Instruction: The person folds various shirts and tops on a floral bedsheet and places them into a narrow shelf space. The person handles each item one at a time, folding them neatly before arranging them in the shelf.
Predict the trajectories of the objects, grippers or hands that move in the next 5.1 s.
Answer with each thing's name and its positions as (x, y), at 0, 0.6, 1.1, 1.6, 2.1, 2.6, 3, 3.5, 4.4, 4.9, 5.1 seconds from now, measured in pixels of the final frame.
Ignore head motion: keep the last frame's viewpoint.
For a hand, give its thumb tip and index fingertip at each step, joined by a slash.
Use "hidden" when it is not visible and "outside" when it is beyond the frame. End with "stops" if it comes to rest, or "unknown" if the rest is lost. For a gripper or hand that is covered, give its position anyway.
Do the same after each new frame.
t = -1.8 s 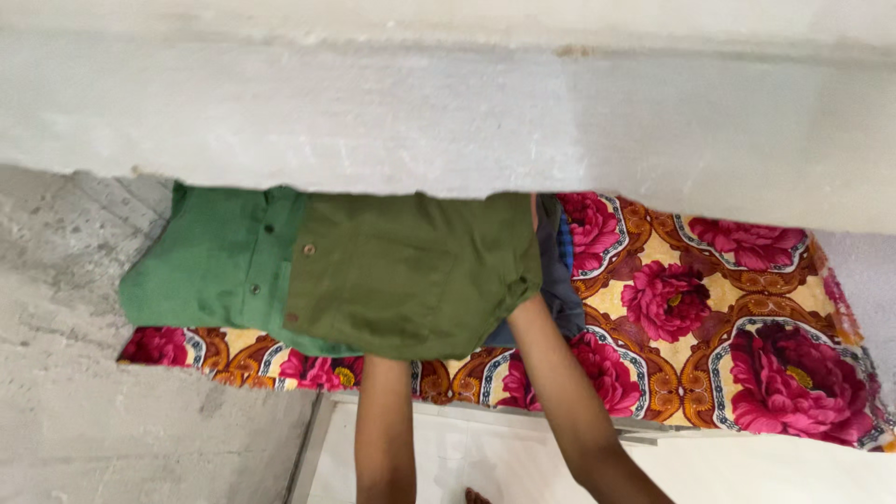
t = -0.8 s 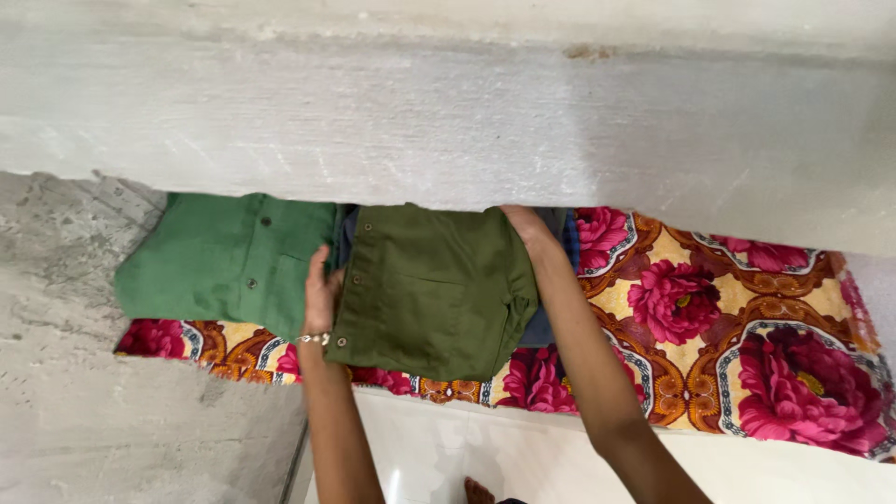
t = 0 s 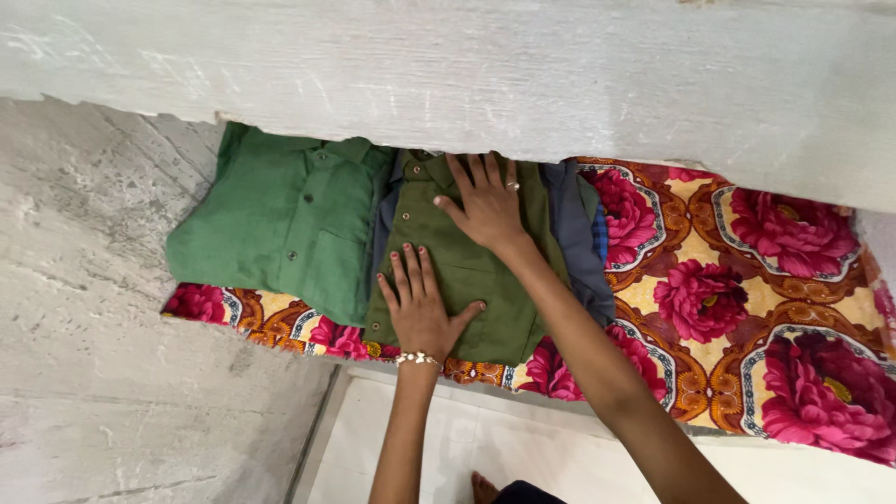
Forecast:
olive green button shirt: (465, 255) (465, 229) (474, 242) (474, 242) (474, 242) (474, 242) (474, 242) hidden hidden hidden hidden
left hand: (483, 302)/(416, 246) (480, 305)/(417, 254) (472, 292)/(411, 249) (467, 306)/(408, 257) (456, 319)/(403, 263) (356, 483)/(316, 452) outside outside outside outside outside
right hand: (439, 199)/(455, 154) (459, 274)/(478, 227) (476, 310)/(497, 267) (476, 311)/(496, 267) (467, 323)/(492, 280) (414, 416)/(421, 373) outside outside outside outside outside

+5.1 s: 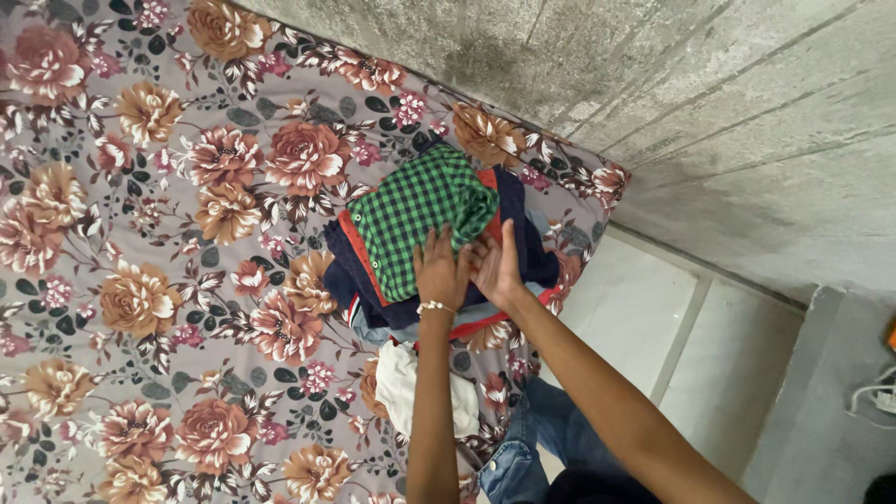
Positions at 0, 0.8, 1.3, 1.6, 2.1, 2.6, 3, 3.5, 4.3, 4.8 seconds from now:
green checkered shirt: (420, 217) (415, 231) (415, 240) (418, 237) (418, 234) (413, 238) (430, 258) (486, 274) (742, 333) outside
left hand: (465, 247)/(448, 226) (403, 252)/(419, 229) (381, 284)/(380, 272) (370, 288)/(373, 265) (344, 282)/(370, 235) unknown
right hand: (509, 221)/(469, 227) (457, 240)/(455, 230) (480, 248)/(472, 251) (487, 221)/(475, 227) (459, 238)/(457, 230) (467, 250)/(465, 233) (484, 279)/(481, 256) (560, 298)/(549, 274) outside/(879, 384) outside

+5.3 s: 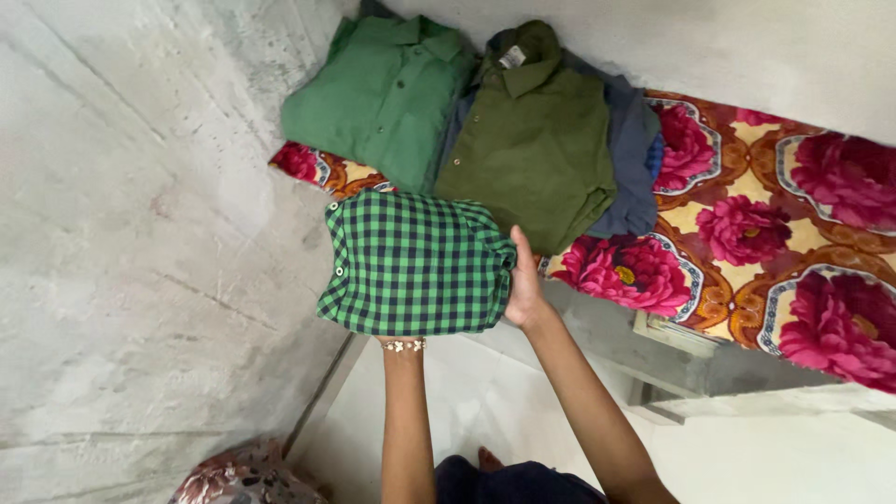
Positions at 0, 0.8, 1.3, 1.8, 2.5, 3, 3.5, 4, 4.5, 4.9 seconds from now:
olive green button shirt: (532, 144) (532, 144) (532, 144) (532, 144) (532, 144) (532, 144) (532, 144) (532, 144) (499, 122) (508, 139)
green checkered shirt: (417, 263) (593, 151) (678, 142) (691, 154) (692, 153) (697, 148) (690, 162) stops
left hand: (375, 282)/(403, 256) (531, 162)/(567, 150) (612, 124)/(644, 125) (642, 126)/(652, 147) (656, 166)/(639, 167) (661, 211)/(669, 147) (651, 221)/(644, 160) (570, 190)/(543, 128) (549, 203)/(519, 141) (495, 92)/(465, 59)
right hand: (517, 229)/(472, 238) (743, 137)/(673, 111) (818, 128)/(759, 112) (792, 122)/(749, 131) (731, 186)/(769, 175) (679, 199)/(719, 179) (661, 210)/(700, 188) (630, 158)/(663, 140) (541, 79)/(564, 90) (529, 97)/(554, 90)

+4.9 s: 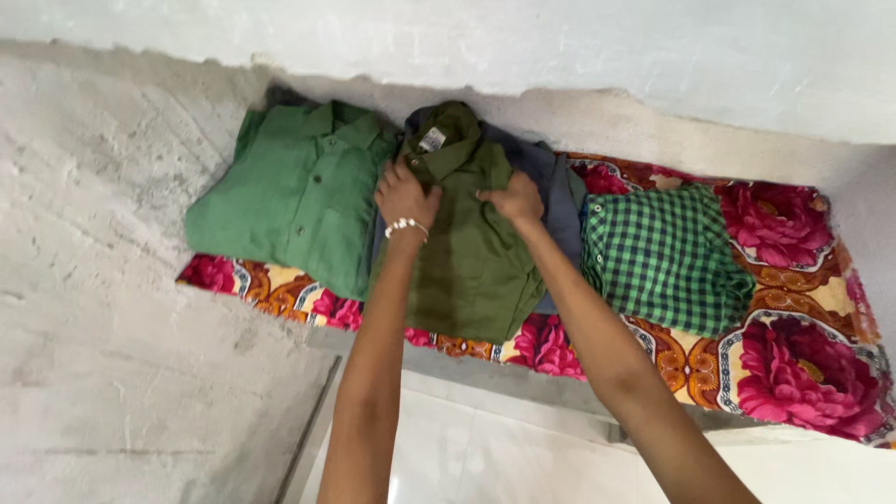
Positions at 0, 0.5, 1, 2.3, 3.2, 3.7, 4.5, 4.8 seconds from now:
olive green button shirt: (462, 231) (454, 228) (460, 220) (482, 198) stops
left hand: (440, 193)/(400, 163) (425, 188)/(394, 163) (424, 166)/(391, 134) (464, 257)/(405, 223) outside outside outside outside
right hand: (479, 194)/(504, 180) (483, 178)/(497, 158) (488, 154)/(509, 137) (466, 266)/(494, 221) (409, 420)/(412, 369) outside outside outside

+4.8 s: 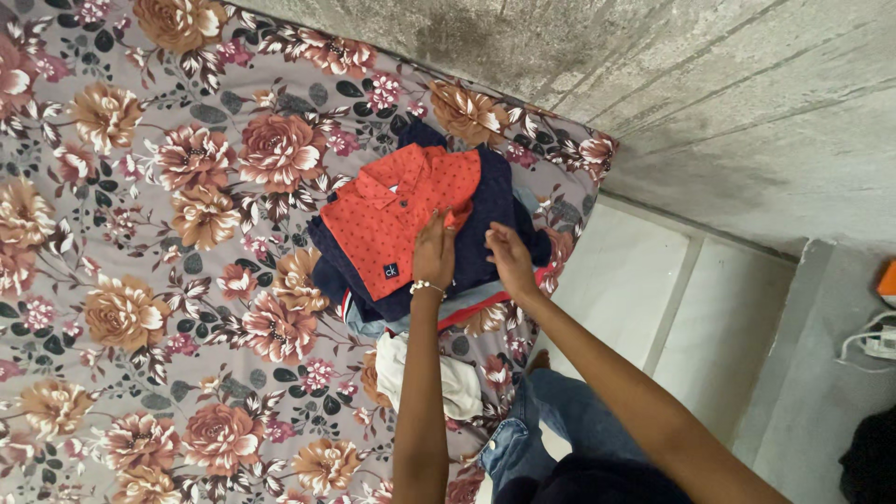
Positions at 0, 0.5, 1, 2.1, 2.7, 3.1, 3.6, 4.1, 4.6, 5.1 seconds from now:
coral red dotted shirt: (399, 217) (416, 227) (381, 232) (396, 208) (613, 270) (850, 358) outside outside outside outside
left hand: (451, 229)/(447, 211) (458, 295)/(450, 284) (347, 279)/(358, 256) (358, 276)/(366, 243) (676, 404)/(697, 368) outside outside outside outside outside
right hand: (490, 234)/(490, 224) (460, 241)/(465, 227) (417, 245)/(414, 227) (505, 246)/(494, 228) (844, 367)/(784, 341) outside outside outside outside outside

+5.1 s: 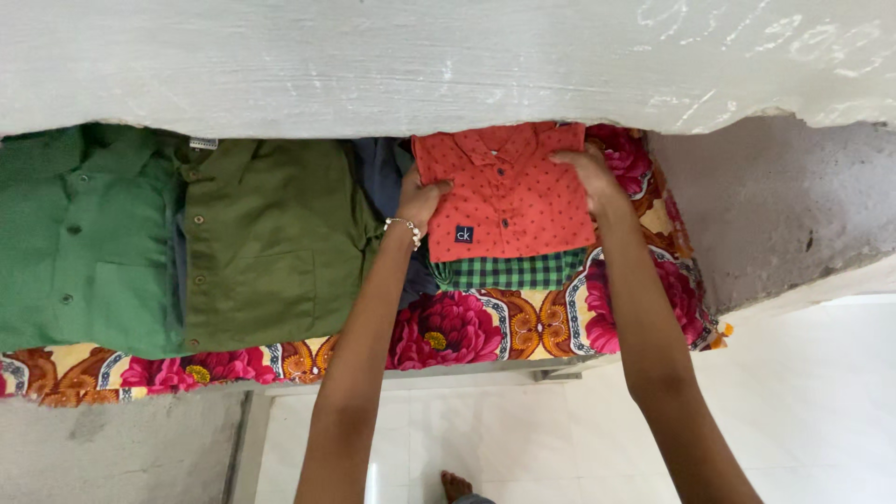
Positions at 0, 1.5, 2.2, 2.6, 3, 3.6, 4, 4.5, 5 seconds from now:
left hand: (452, 186)/(440, 152) (488, 245)/(445, 202) (444, 353)/(401, 303) outside outside outside outside outside outside
right hand: (554, 156)/(571, 150) (503, 242)/(523, 207) (435, 325)/(449, 277) outside/(238, 490) outside outside outside outside outside

